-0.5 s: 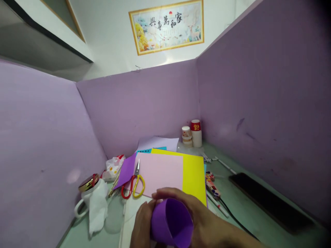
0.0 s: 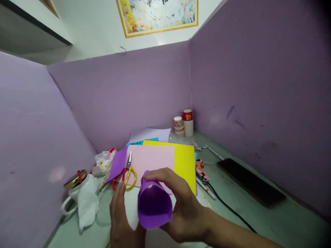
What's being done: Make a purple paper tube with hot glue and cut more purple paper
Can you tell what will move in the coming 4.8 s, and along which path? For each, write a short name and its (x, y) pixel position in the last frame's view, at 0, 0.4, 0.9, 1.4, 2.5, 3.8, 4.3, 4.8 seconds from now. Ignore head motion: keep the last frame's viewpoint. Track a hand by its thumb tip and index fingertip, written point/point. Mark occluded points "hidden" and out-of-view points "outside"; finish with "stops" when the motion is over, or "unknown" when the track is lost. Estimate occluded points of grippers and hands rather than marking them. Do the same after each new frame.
purple paper tube: (153, 200) (161, 205) (159, 177) (132, 180) (148, 184) (137, 189) (116, 184) (138, 191)
right hand: (152, 216)/(148, 181) (161, 216)/(155, 187) (176, 166)/(174, 158) (165, 183)/(168, 172) (163, 192)/(159, 176) (159, 216)/(152, 188) (157, 225)/(150, 196) (157, 221)/(153, 187)

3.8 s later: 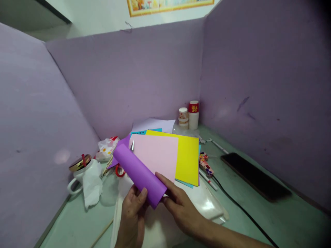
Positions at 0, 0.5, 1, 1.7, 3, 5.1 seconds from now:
purple paper tube: (140, 174) (119, 167) (141, 176) (139, 174) (136, 174) (144, 167)
left hand: (146, 186)/(143, 175) (138, 185)/(125, 175) (142, 186)/(143, 177) (142, 185)/(141, 177) (143, 184)/(141, 176) (147, 200)/(144, 178)
right hand: (161, 198)/(154, 173) (158, 206)/(152, 180) (159, 203)/(156, 172) (158, 204)/(154, 177) (157, 210)/(153, 178) (169, 192)/(155, 176)

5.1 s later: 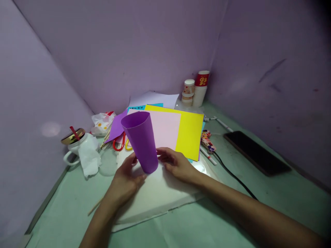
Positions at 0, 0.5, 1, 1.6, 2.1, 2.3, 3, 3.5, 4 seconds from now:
purple paper tube: (142, 143) (142, 142) (149, 147) (151, 145) (189, 120) (215, 102) (167, 145) (166, 144) (153, 145)
flat purple paper piece: (117, 127) (117, 127) (117, 127) (114, 124) (134, 151) (149, 159) (146, 160) (143, 157) (143, 157)
left hand: (146, 173)/(142, 153) (148, 171)/(147, 158) unknown
right hand: (168, 167)/(154, 151) (168, 168)/(152, 154) (160, 166)/(154, 153) (148, 167)/(155, 141) (160, 148)/(171, 138) (172, 146)/(183, 133) (159, 177)/(161, 161) (159, 183)/(158, 163) (178, 179)/(164, 164)

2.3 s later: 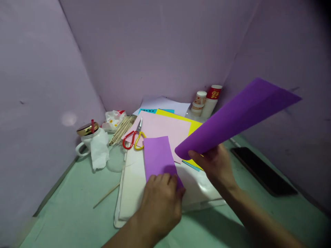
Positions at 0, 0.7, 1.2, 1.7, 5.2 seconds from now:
purple paper tube: (235, 117) (178, 150) (177, 149) (165, 148) (157, 152)
left hand: (173, 186)/(175, 180) (153, 182)/(157, 172) (168, 184)/(168, 172) (172, 186)/(168, 175) (172, 187)/(170, 179)
right hand: (187, 151)/(198, 141) (168, 180)/(171, 164) (168, 186)/(168, 167) (186, 184)/(174, 168) (183, 179)/(174, 176)

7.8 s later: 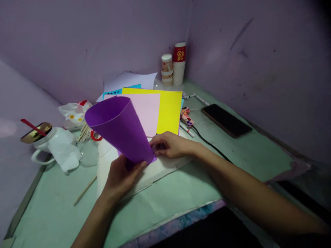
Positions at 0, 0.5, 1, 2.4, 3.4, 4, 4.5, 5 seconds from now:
purple paper tube: (123, 131) (108, 132) hidden (151, 124) (147, 124) (138, 136) (124, 139) (110, 136)
right hand: (157, 153)/(146, 150) (161, 144)/(146, 140) (159, 148)/(145, 143) (145, 165)/(145, 157) (145, 163)/(143, 154) (144, 163)/(138, 152) (159, 137)/(151, 132) (158, 139)/(153, 133)

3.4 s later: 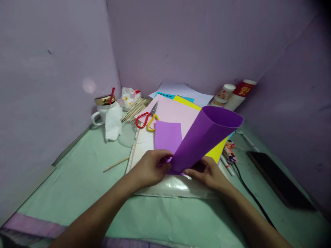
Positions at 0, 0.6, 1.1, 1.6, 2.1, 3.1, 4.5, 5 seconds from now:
purple paper tube: (204, 138) (186, 142) (174, 138) (163, 129) (163, 129) (167, 128) (201, 136) (199, 137)
left hand: (172, 164)/(179, 161) (183, 167)/(182, 156) (188, 164)/(179, 159) (181, 165)/(173, 157) (181, 165)/(173, 156) (181, 166)/(174, 156) (169, 160)/(172, 149) (184, 171)/(181, 157)
right hand: (182, 171)/(180, 161) (184, 171)/(180, 157) (202, 154)/(196, 145) (201, 155)/(198, 147) (200, 156)/(197, 147) (196, 169)/(187, 154) (182, 171)/(179, 164) (180, 170)/(178, 160)

